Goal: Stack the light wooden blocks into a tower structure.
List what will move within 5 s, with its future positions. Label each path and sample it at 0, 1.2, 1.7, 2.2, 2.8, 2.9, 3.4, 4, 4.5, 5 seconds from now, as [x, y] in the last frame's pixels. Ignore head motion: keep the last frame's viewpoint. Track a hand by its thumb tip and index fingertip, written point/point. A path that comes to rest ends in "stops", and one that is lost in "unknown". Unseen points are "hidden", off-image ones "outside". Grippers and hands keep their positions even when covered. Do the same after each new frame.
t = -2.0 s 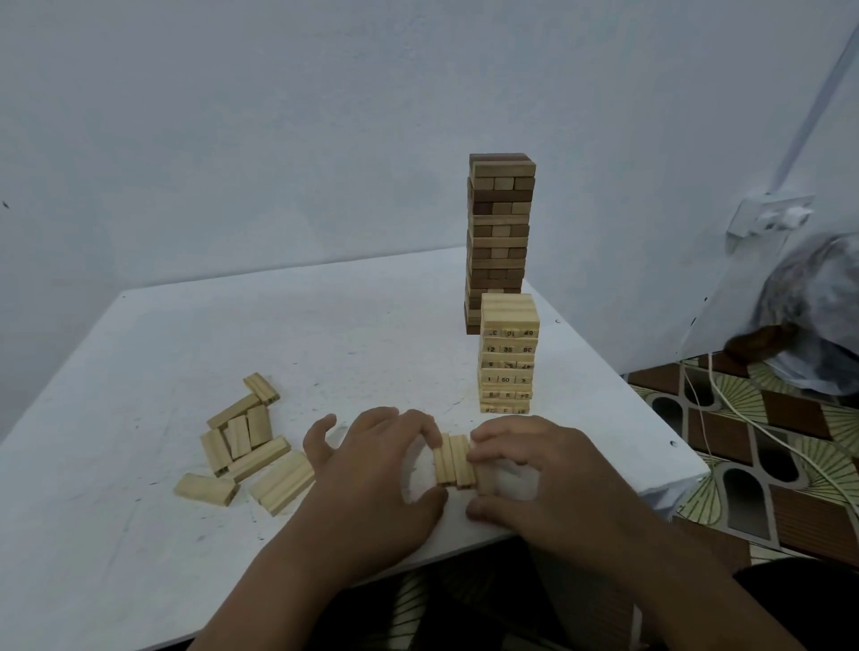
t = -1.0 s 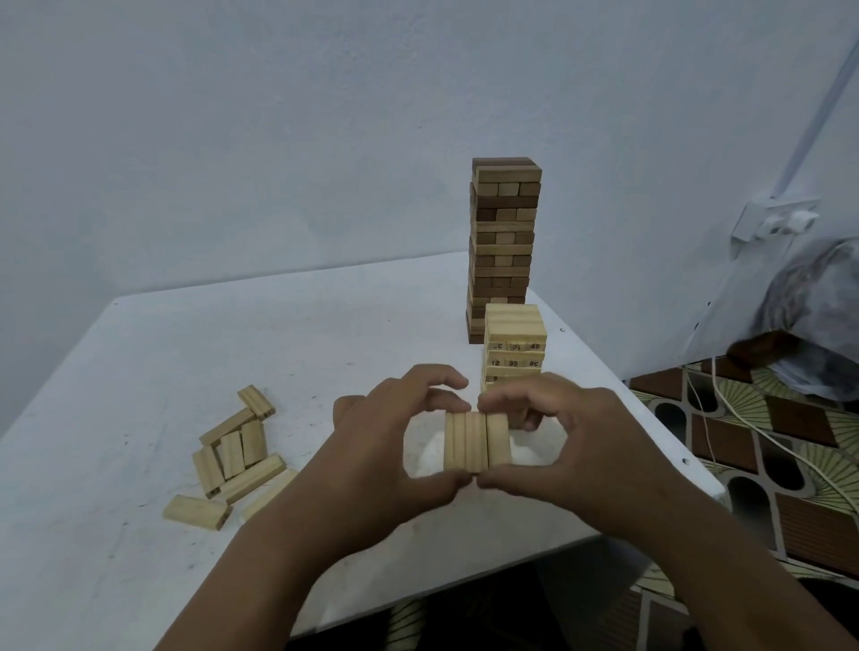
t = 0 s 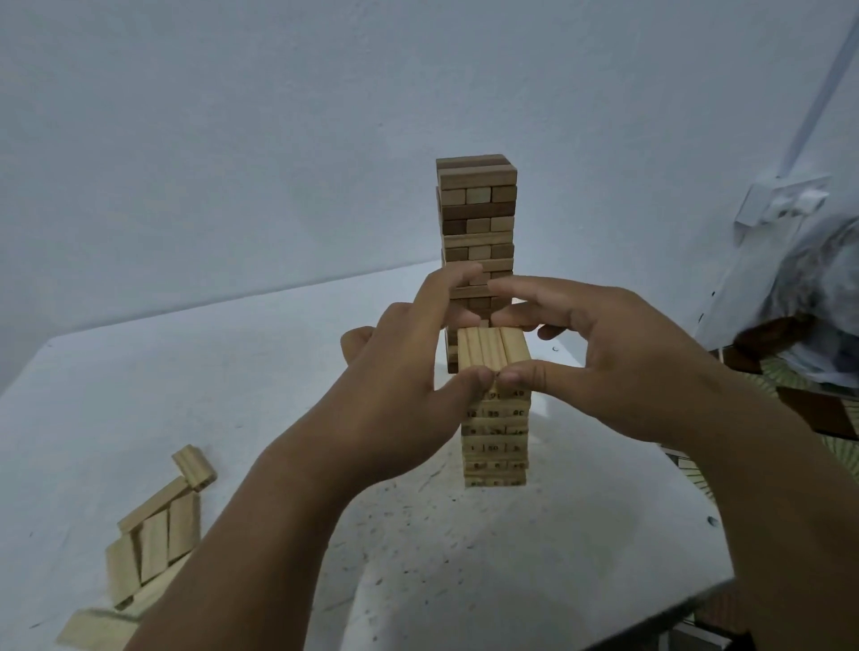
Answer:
pair of light wooden blocks: hidden hidden hidden hidden [170, 650] [182, 648] [332, 594] [439, 585] [442, 581] [442, 576]
light wooden block: [98, 630] [98, 630] [98, 630] hidden hidden hidden outside [407, 619] [425, 622] [429, 623]
left hand: [495, 367]/[478, 264] [468, 364]/[438, 275] [477, 369]/[435, 272] [305, 450]/[307, 384] [111, 643]/[153, 631] outside/[147, 645] [205, 645]/[249, 646] [386, 598]/[404, 612] [407, 608]/[415, 597] [411, 612]/[415, 603]
right hand: [498, 381]/[485, 277] [529, 372]/[520, 301] [529, 372]/[525, 296] [341, 452]/[335, 404] [199, 641]/[165, 612] outside/[185, 624] [321, 617]/[334, 571] [431, 632]/[432, 576] [462, 647]/[457, 625] [459, 627]/[453, 609]

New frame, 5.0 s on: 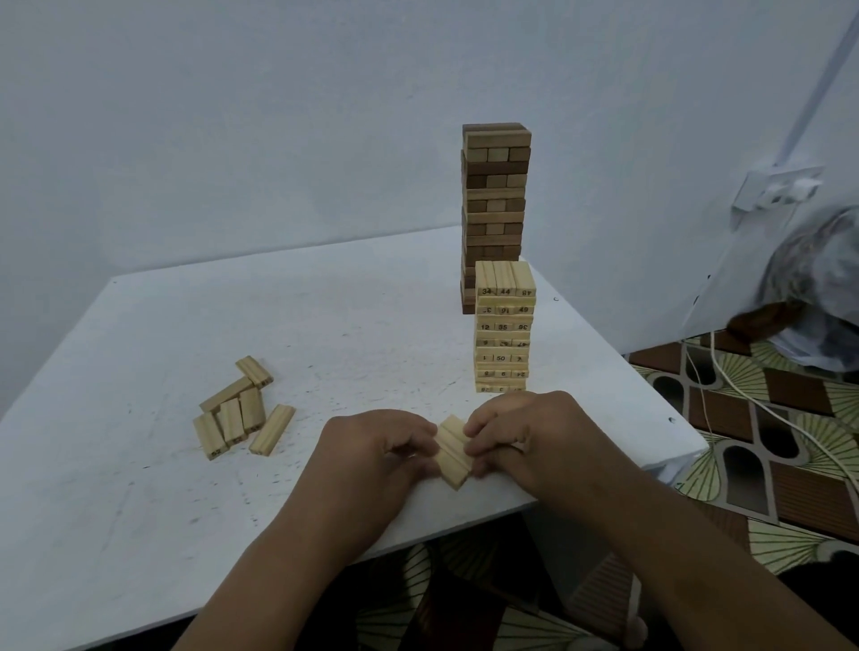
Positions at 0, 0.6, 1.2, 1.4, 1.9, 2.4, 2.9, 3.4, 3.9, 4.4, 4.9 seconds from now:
pair of light wooden blocks: [459, 440] [459, 444] [457, 432] [467, 356] [507, 243] [507, 256] [505, 262] stops
light wooden block: [450, 466] [452, 466] [454, 456] [465, 383] [510, 262] [509, 272] stops
light wooden block: [251, 408] [251, 408] [251, 408] [251, 408] [251, 408] [251, 408] [251, 408] [251, 408] [251, 408] [251, 408] [271, 416]
light wooden block: [231, 420] [231, 420] [231, 420] [231, 420] [231, 420] [231, 420] [231, 420] [231, 420] [231, 420] [230, 423] [250, 441]
left hand: [434, 467]/[439, 457] [429, 476]/[431, 467] [436, 472]/[410, 427] [449, 406]/[390, 359] [495, 269]/[449, 225] [497, 273]/[452, 230] [496, 273]/[456, 232] [500, 274]/[455, 227] [406, 308]/[393, 267] [200, 424]/[236, 406] [235, 431]/[275, 416]
right hand: [471, 475]/[466, 466] [456, 486]/[461, 455] [478, 480]/[478, 424] [491, 403]/[522, 348] [532, 283]/[568, 244] [527, 284]/[561, 246] [525, 288]/[554, 243] [524, 289]/[553, 241] [409, 320]/[429, 258] [246, 440]/[258, 407] [264, 436]/[263, 417]

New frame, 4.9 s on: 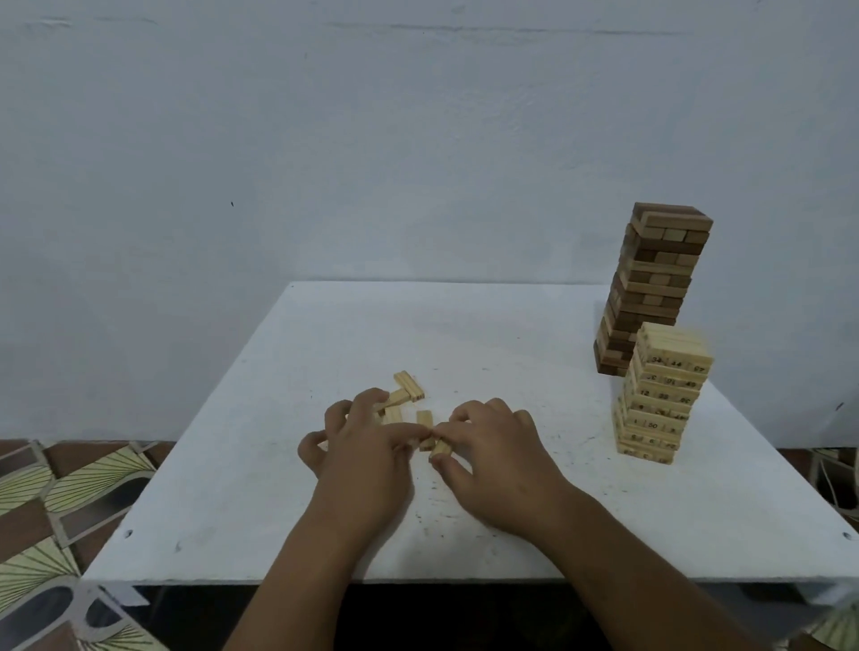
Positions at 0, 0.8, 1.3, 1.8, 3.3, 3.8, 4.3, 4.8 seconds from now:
light wooden block: [442, 446] [514, 463] [646, 502] [655, 500] [702, 334] stops
light wooden block: [425, 428] [500, 459] [625, 497] [632, 494] [682, 329] stops
light wooden block: [407, 446] [487, 459] [609, 493] [615, 488] [664, 324] [665, 328] stops
left hand: [405, 435]/[439, 429] [491, 468]/[501, 459] [628, 512]/[618, 491] [638, 519]/[638, 449] [686, 341]/[696, 250] [692, 347]/[681, 241] [673, 341]/[663, 256] [651, 321]/[645, 244]
right hand: [433, 445]/[426, 428] [514, 469]/[496, 449] [645, 517]/[629, 474] [648, 530]/[637, 466] [691, 346]/[705, 282] [702, 352]/[694, 275] [697, 354]/[700, 287] [697, 324]/[710, 274]

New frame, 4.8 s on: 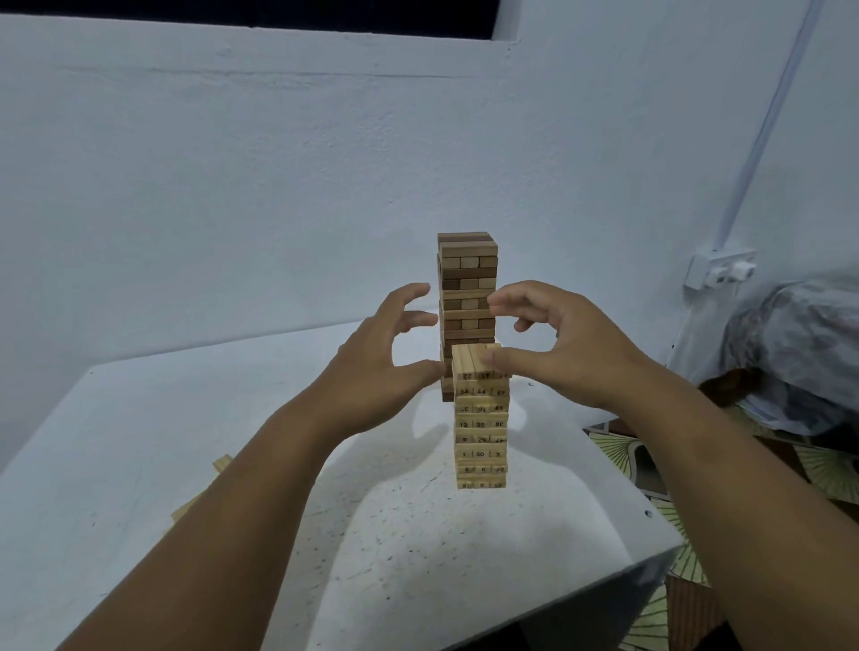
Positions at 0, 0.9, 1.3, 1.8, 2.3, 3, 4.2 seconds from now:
light wooden block: [176, 548] [176, 560] [192, 558] [385, 536] [458, 549] [454, 553] [467, 548]
light wooden block: [187, 506] [188, 504] [241, 506] [423, 519] [474, 530] [465, 536] [467, 529]
light wooden block: [221, 463] [218, 470] [289, 482] [383, 498] [484, 514] [470, 515] [468, 509]
left hand: [445, 358]/[427, 282] [179, 548]/[181, 537] [192, 535]/[201, 529] [389, 522]/[395, 504] [451, 531]/[455, 522] [446, 541]/[449, 535] [455, 561]/[445, 517]
right hand: [479, 355]/[487, 303] [217, 489]/[195, 482] [240, 515]/[261, 519] [417, 541]/[422, 532] [482, 570]/[476, 538] [449, 587]/[465, 553] [484, 566]/[494, 516]

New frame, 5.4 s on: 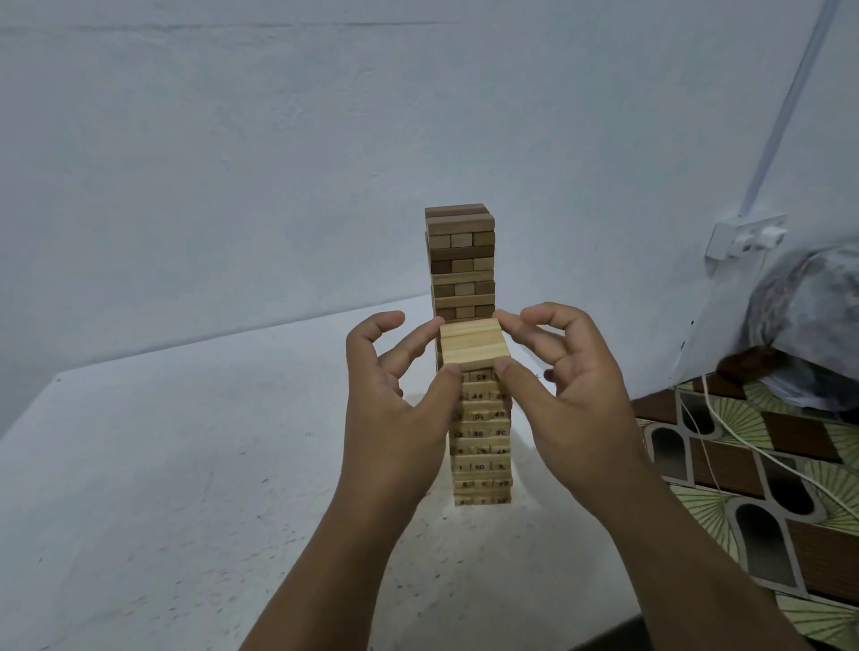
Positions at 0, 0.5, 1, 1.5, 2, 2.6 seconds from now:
left hand: [465, 355]/[412, 312] [440, 340]/[405, 302] [428, 345]/[469, 329] [424, 336]/[476, 323] [432, 339]/[469, 326] [433, 340]/[477, 341]
right hand: [499, 362]/[516, 326] [545, 334]/[530, 299] [536, 354]/[487, 321] [530, 364]/[486, 315] [534, 363]/[494, 320] [538, 362]/[494, 311]

